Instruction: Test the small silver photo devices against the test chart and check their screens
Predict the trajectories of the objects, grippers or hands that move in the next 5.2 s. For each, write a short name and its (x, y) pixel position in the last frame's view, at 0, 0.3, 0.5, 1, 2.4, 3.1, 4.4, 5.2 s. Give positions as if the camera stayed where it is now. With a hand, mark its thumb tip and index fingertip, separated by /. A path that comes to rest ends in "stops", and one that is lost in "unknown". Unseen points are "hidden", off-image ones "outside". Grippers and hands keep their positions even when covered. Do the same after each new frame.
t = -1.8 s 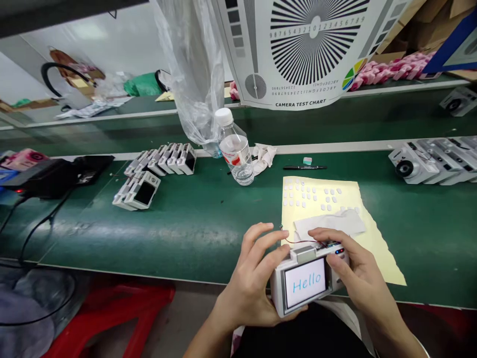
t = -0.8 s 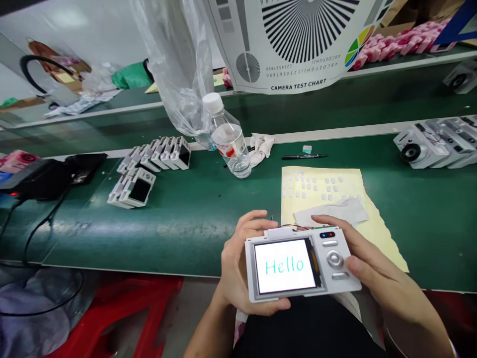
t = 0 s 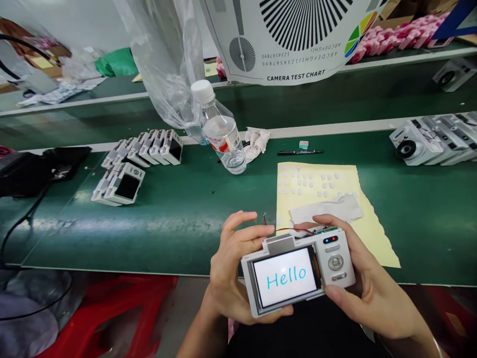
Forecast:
small silver camera: (298, 271) (291, 254) (293, 248) (293, 249) (294, 256) (290, 260) (291, 260) (293, 256)
left hand: (300, 317)/(271, 244) (284, 288)/(270, 227) (288, 277)/(273, 229) (290, 275)/(275, 231) (291, 278)/(282, 236) (291, 284)/(280, 242) (290, 283)/(278, 243) (286, 286)/(273, 241)
right hand: (320, 281)/(315, 219) (324, 264)/(308, 227) (313, 245)/(303, 225) (312, 244)/(303, 223) (311, 240)/(301, 234) (308, 238)/(299, 235) (314, 240)/(302, 233) (323, 245)/(300, 229)

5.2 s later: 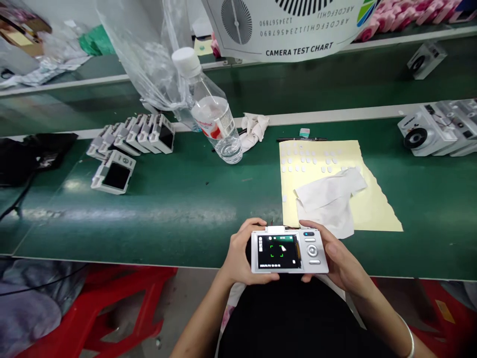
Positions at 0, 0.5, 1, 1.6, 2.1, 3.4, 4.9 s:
white cleaning cloth: (329, 200) (326, 204) (335, 208) (355, 217) (329, 227) (331, 225) (332, 231)
left hand: (280, 282)/(268, 235) (283, 272)/(269, 230) (285, 273)/(272, 231) (284, 270)/(271, 231) (286, 271)/(272, 231) (284, 268)/(271, 231) (284, 266)/(271, 231)
right hand: (321, 239)/(297, 223) (336, 198)/(332, 191) unknown

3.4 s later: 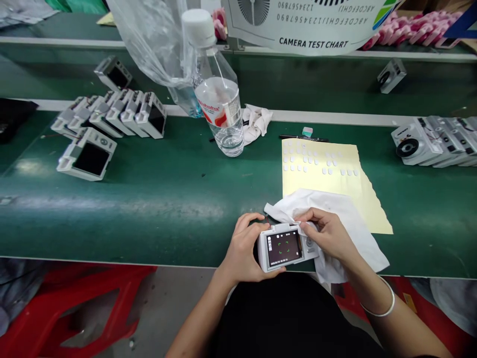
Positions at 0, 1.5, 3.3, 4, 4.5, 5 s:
small silver camera: (288, 247) (290, 246) (290, 240) (288, 240) (323, 280) (332, 308)
white cleaning cloth: (332, 225) (333, 230) (350, 197) (328, 184) stops
left hand: (286, 267)/(274, 230) (285, 265)/(274, 229) (281, 256)/(276, 222) (286, 265)/(273, 221) (321, 329)/(293, 241) (324, 346)/(293, 251)
right hand: (299, 224)/(299, 225) (302, 223)/(305, 225) (378, 166)/(381, 171) (313, 236)/(306, 211) (359, 287)/(344, 242) (367, 303)/(351, 255)

